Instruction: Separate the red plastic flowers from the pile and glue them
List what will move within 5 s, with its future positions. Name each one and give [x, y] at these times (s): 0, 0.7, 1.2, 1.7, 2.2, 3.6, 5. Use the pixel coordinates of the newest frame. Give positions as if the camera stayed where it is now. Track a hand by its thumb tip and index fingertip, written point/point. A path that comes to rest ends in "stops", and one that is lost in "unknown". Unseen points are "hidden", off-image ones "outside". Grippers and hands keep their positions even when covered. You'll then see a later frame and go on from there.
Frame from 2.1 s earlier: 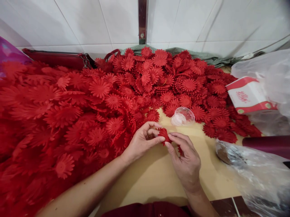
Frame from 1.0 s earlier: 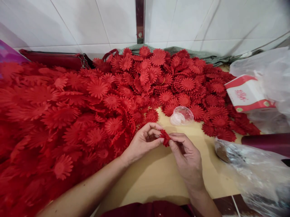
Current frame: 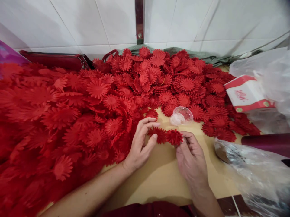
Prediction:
stack of red plastic flowers: [174, 137] [169, 137] [170, 139] [168, 141] [164, 135] [178, 140] [172, 142]
left hand: [156, 135]/[161, 127] [168, 143]/[168, 140] [166, 139]/[163, 141] [156, 132]/[159, 131] [166, 139]/[166, 140] [161, 133]/[155, 138] [180, 168]/[175, 144]
right hand: [179, 138]/[178, 136] [170, 141]/[169, 135] [177, 141]/[176, 140] [175, 141]/[176, 141] [178, 142]/[178, 139] [181, 140]/[183, 132] [179, 140]/[179, 134]

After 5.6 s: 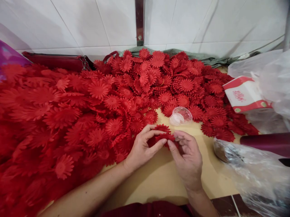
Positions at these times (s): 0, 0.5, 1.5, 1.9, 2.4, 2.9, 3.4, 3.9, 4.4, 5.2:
stack of red plastic flowers: [165, 137] [162, 136] [174, 141] [169, 141] [171, 142] [167, 139] stops
red plastic flower: hidden hidden [155, 134] [155, 136] [154, 151] stops
left hand: [166, 141]/[166, 136] [165, 139]/[160, 145] [158, 130]/[149, 140] [163, 136]/[155, 144] [153, 128]/[147, 121] [159, 138]/[153, 118] [161, 139]/[158, 119] [164, 143]/[163, 122] [165, 142]/[164, 124] [162, 140]/[161, 122]
right hand: [170, 141]/[174, 134] [168, 142]/[166, 136] [181, 141]/[181, 136] [170, 143]/[169, 139] [168, 141]/[167, 138] [167, 143]/[166, 133] [168, 140]/[171, 133] [169, 140]/[169, 136] [175, 139]/[175, 141] [167, 142]/[171, 131]

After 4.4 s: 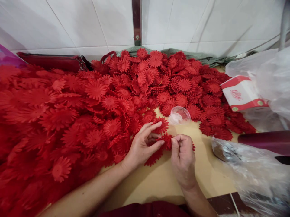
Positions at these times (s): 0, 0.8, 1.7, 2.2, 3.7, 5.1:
stack of red plastic flowers: [168, 142] [167, 139] [167, 140] [169, 140] [166, 134] [168, 139]
left hand: [164, 143]/[162, 125] [161, 140]/[159, 122] [153, 132]/[151, 119] [173, 160]/[172, 133] [162, 144]/[166, 129] [164, 141]/[163, 138]
right hand: [174, 139]/[173, 141] [166, 142]/[169, 131] [172, 141]/[173, 138] [175, 143]/[176, 138] [165, 143]/[164, 144] [167, 144]/[173, 135]

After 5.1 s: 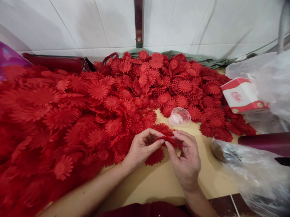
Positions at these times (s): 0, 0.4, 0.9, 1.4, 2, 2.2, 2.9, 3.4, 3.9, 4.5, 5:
stack of red plastic flowers: [169, 139] [165, 137] [161, 139] [173, 138] [165, 135] [165, 136] [175, 138] [174, 142] [175, 140] hidden hidden
left hand: [165, 141]/[163, 138] [166, 140]/[164, 138] [166, 141]/[162, 142] [154, 131]/[156, 126] [161, 136]/[162, 138] [163, 137]/[158, 140] [153, 128]/[152, 130] [151, 128]/[148, 132] [149, 128]/[153, 122] [176, 183]/[195, 187] [163, 141]/[167, 137]
right hand: [168, 144]/[174, 135] [168, 145]/[171, 137] [167, 144]/[164, 139] [174, 140]/[178, 136] [167, 142]/[174, 133] [166, 144]/[170, 136] [175, 139]/[179, 134] [170, 140]/[175, 132] [177, 140]/[177, 138] [165, 144]/[164, 136] [188, 137]/[190, 134]

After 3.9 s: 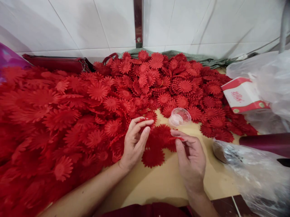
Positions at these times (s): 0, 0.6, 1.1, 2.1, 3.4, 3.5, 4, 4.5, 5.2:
stack of red plastic flowers: hidden hidden [160, 144] [157, 138] [170, 142] [184, 138] [169, 126] [152, 129] [151, 133]
left hand: [149, 129]/[153, 122] [175, 185]/[195, 189] [163, 142]/[167, 138] [158, 134]/[158, 127] [167, 143]/[165, 134] [165, 141]/[162, 132] [156, 133]/[154, 123] [156, 131]/[150, 128] [148, 127]/[149, 129]
right hand: [177, 141]/[177, 139] [164, 145]/[164, 137] [188, 138]/[190, 134] [171, 140]/[168, 134] [172, 142]/[178, 133] [182, 138]/[187, 129] [171, 129]/[166, 119] [157, 136]/[156, 126] [150, 134]/[150, 132]

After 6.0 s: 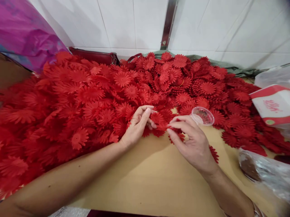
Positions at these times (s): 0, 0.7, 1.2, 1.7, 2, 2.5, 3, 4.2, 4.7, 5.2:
stack of red plastic flowers: [161, 122] [167, 125] [164, 124] [168, 126] [175, 120] [167, 123] [166, 123] [178, 121] [167, 124] [162, 125]
left hand: [151, 109]/[154, 109] [168, 132]/[169, 125] [165, 126]/[160, 126] [170, 136]/[162, 134] [161, 122]/[157, 111] [165, 127]/[165, 128] [168, 128]/[166, 130] [164, 125]/[163, 115] [165, 127]/[165, 127] [167, 129]/[161, 133]
right hand: [169, 130]/[167, 128] [170, 128]/[175, 117] [173, 128]/[175, 118] [175, 125]/[174, 125] [177, 126]/[180, 122] [170, 129]/[176, 123] [170, 130]/[170, 122] [178, 126]/[181, 120] [171, 130]/[175, 118] [167, 131]/[165, 127]

